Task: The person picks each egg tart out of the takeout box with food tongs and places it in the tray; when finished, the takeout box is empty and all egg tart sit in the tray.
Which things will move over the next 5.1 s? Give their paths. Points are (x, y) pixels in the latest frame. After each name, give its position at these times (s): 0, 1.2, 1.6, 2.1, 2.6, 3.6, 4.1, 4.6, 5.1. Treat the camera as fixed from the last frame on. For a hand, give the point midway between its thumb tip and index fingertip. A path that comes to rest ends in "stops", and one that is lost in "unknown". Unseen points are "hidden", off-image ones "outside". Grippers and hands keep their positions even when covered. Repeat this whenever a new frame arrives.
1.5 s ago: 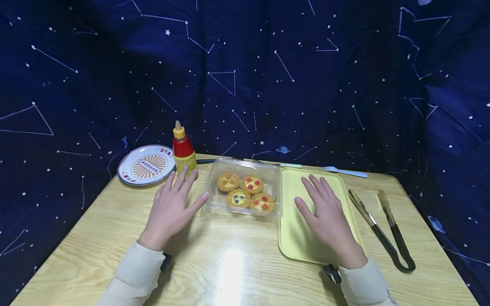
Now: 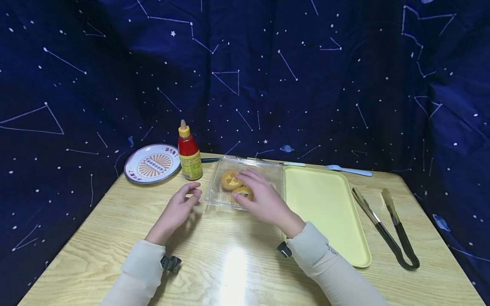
left hand: (205, 188) (212, 199) stops
right hand: (239, 185) (217, 189) (218, 188) (217, 188) (217, 186) (242, 189) (255, 192) (263, 194) (268, 194)

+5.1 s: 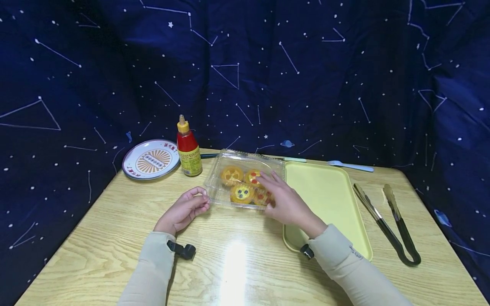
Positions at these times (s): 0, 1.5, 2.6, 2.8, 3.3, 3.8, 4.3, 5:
clear plastic hinged takeout box: (247, 178) (248, 177) (249, 171) (249, 169) (250, 165) (251, 161) stops
right hand: (269, 191) (274, 184) (289, 138) (293, 133) (295, 128) (292, 140) (290, 147) (303, 146)

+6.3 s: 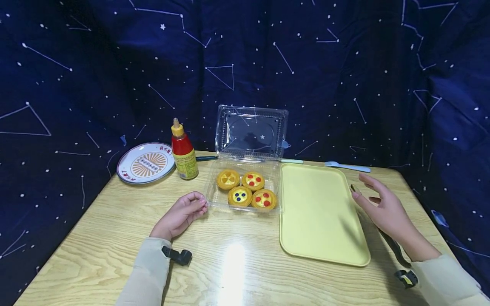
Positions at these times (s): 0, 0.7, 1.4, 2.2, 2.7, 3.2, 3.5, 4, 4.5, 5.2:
metal food tongs with black handle: (386, 230) (386, 230) (384, 221) (384, 220) (387, 210) (370, 202) (361, 195) (335, 192) (311, 188) (278, 183)
right hand: (360, 183) (382, 198) (388, 209) (388, 216) (393, 204) (370, 199) (360, 190) (341, 187) (314, 186) (283, 182)

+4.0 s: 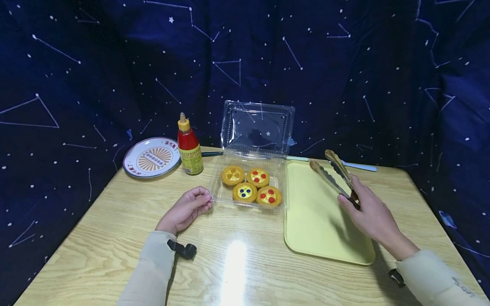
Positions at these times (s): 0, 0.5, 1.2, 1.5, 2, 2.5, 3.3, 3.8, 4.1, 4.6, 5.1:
metal food tongs with black handle: (346, 190) (322, 186) (289, 181) (275, 177) (262, 176) (256, 177) (254, 180) (251, 179) (252, 177) (261, 174) (282, 174)
egg tart with yellow-orange topping: (233, 175) (233, 175) (233, 175) (233, 175) (233, 175) (233, 175) (233, 175) (232, 174) (234, 171) (239, 166) (257, 164)
right hand: (347, 186) (320, 184) (289, 180) (278, 177) (264, 177) (261, 179) (259, 184) (258, 184) (260, 182) (269, 178) (288, 179)

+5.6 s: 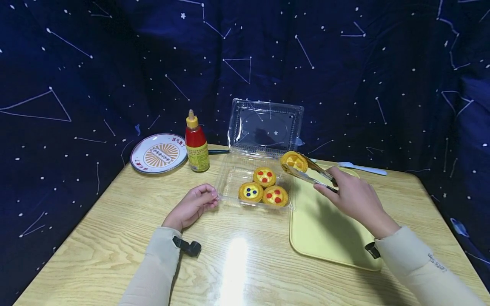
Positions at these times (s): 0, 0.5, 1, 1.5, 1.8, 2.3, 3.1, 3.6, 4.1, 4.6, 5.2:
metal food tongs with black handle: (322, 178) (340, 182) (339, 186) (335, 187) (336, 186) (337, 177) (307, 177) (300, 178) (295, 178) (290, 180) (289, 181)
egg tart with yellow-orange topping: (294, 162) (312, 165) (315, 173) (312, 176) stops
right hand: (324, 181) (343, 185) (343, 188) (338, 189) (338, 187) (340, 177) (310, 176) (302, 179) (298, 179) (296, 183) (292, 182)

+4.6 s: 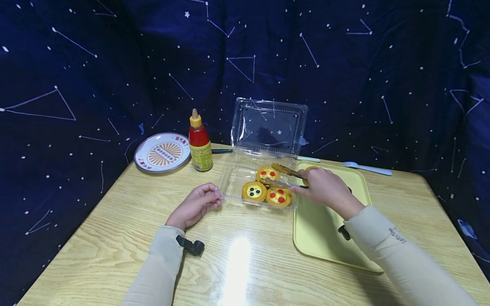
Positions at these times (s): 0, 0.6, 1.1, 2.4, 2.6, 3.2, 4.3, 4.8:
metal food tongs with black handle: (294, 180) (292, 181) (291, 182) (308, 179) (316, 179) (347, 184) (374, 190) (370, 193)
egg tart with red berries: (267, 176) (267, 176) (266, 177) (279, 168) (286, 167) (315, 167) (346, 176) (344, 181)
right hand: (299, 183) (296, 182) (294, 183) (310, 179) (317, 178) (349, 182) (377, 189) (373, 195)

